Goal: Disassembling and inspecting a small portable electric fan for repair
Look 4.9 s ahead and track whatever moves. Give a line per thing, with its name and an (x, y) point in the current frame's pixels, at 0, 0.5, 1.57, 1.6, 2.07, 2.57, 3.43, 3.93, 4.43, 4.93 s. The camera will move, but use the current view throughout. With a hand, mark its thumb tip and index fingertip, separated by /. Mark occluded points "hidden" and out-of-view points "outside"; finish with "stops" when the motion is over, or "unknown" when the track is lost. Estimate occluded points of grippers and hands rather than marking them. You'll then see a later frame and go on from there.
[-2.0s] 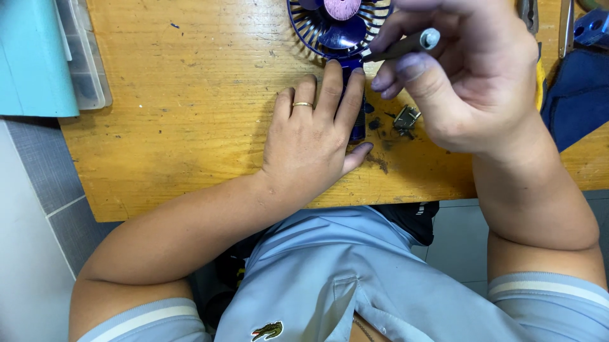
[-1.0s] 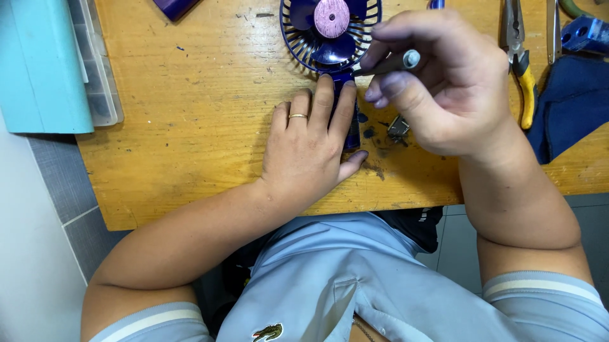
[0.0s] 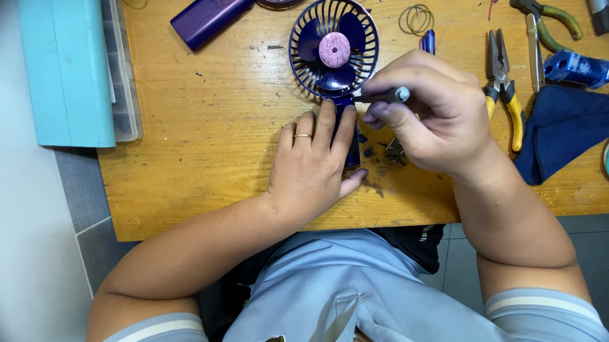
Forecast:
dark gray precision screwdriver: (383, 97) (393, 97) (389, 102) (389, 102) (385, 100) (388, 97) hidden hidden hidden (414, 88)
right hand: (373, 102)/(376, 78) (368, 102)/(381, 86) (369, 100)/(384, 93) (368, 101)/(384, 93) (368, 96)/(384, 92) (359, 103)/(374, 87) unknown

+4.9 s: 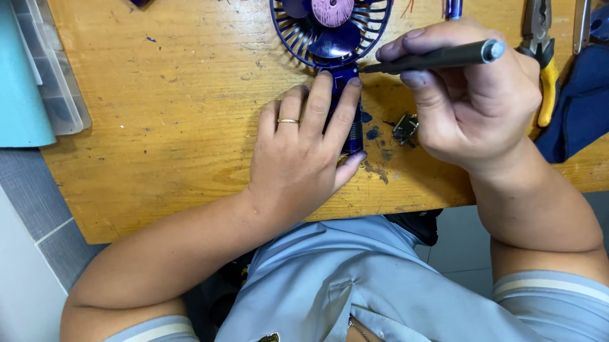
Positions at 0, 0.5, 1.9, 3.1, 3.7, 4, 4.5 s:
dark blue portable fan: (336, 57) (336, 57) (339, 63) (336, 71) stops
dark gray precision screwdriver: (436, 59) (435, 62) (425, 53) (484, 87) (437, 107) (384, 121) (374, 125)
tiny silver screw: hidden hidden (401, 83) (358, 110) hidden hidden hidden
left hand: (358, 156)/(353, 83) (357, 157)/(353, 83) (362, 154)/(357, 87) (356, 125)/(359, 110) (376, 180)/(362, 145) (367, 169)/(363, 118) (368, 168)/(361, 118)
right hand: (407, 61)/(411, 41) (407, 62)/(409, 43) (442, 25)/(460, 44) (487, 93)/(504, 64) (407, 107)/(424, 81) (363, 114)/(370, 99) (358, 117)/(362, 102)

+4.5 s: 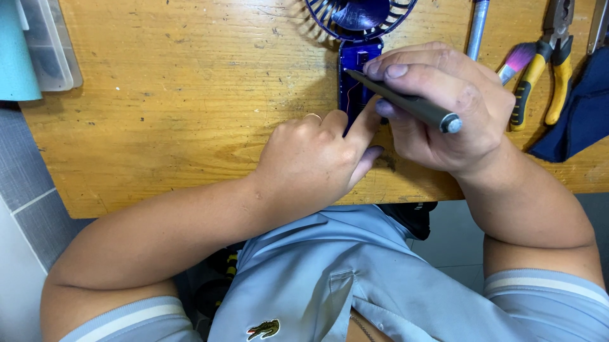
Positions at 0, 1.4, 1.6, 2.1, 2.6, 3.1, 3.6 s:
dark blue portable fan: (361, 44) (352, 53) (353, 44) (352, 48) (351, 38) (356, 53) (354, 54)
dark gray precision screwdriver: (403, 99) (376, 69) (386, 86) (392, 75) (375, 71) (387, 78) (383, 83)
left hand: (377, 152)/(376, 98) (373, 144)/(361, 115) (375, 143)/(362, 115) (375, 143)/(363, 106) (375, 140)/(362, 108) (374, 141)/(360, 111) (374, 142)/(365, 107)
right hand: (385, 89)/(394, 71) (358, 84)/(346, 62) (355, 94)/(382, 77) (355, 99)/(386, 70) (367, 90)/(351, 69) (359, 94)/(391, 73) (358, 92)/(370, 73)

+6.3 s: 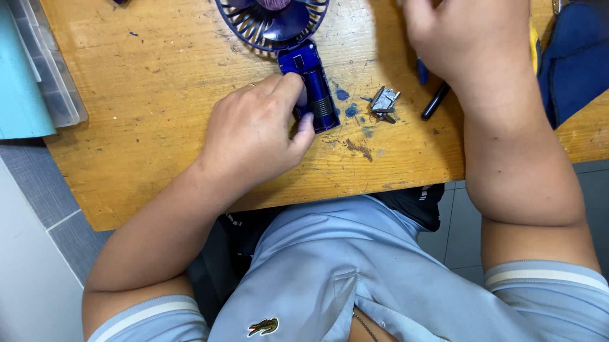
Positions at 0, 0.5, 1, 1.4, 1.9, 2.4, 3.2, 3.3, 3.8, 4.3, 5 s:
dark blue portable fan: (295, 49) (293, 53) (295, 52) (301, 39) (309, 37) (307, 38) (305, 50) (305, 52) (306, 57) (305, 61) (307, 56)
small dark blue plastic button: hidden hidden hidden (362, 53) (364, 70) (361, 70) (350, 57) (349, 58) hidden hidden hidden
left hand: (306, 118)/(290, 105) (294, 113)/(281, 100) (283, 88)/(279, 86) (295, 77)/(287, 78) (301, 84)/(293, 79) (303, 83)/(297, 78) (327, 109)/(319, 82) (328, 110)/(325, 82) (334, 110)/(339, 86) (332, 110)/(337, 78) (328, 113)/(323, 82)

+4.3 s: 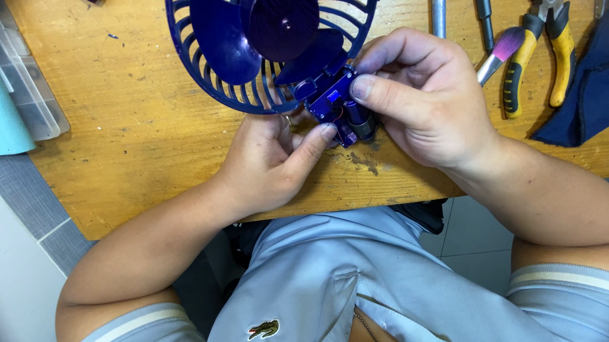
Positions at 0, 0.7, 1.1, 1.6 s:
left hand: (332, 128)/(339, 91) (327, 132)/(323, 97) (317, 124)/(307, 76) (316, 118)/(308, 69)
right hand: (356, 88)/(363, 69) (356, 95)/(364, 69) (363, 79)/(362, 49) (361, 83)/(356, 63)

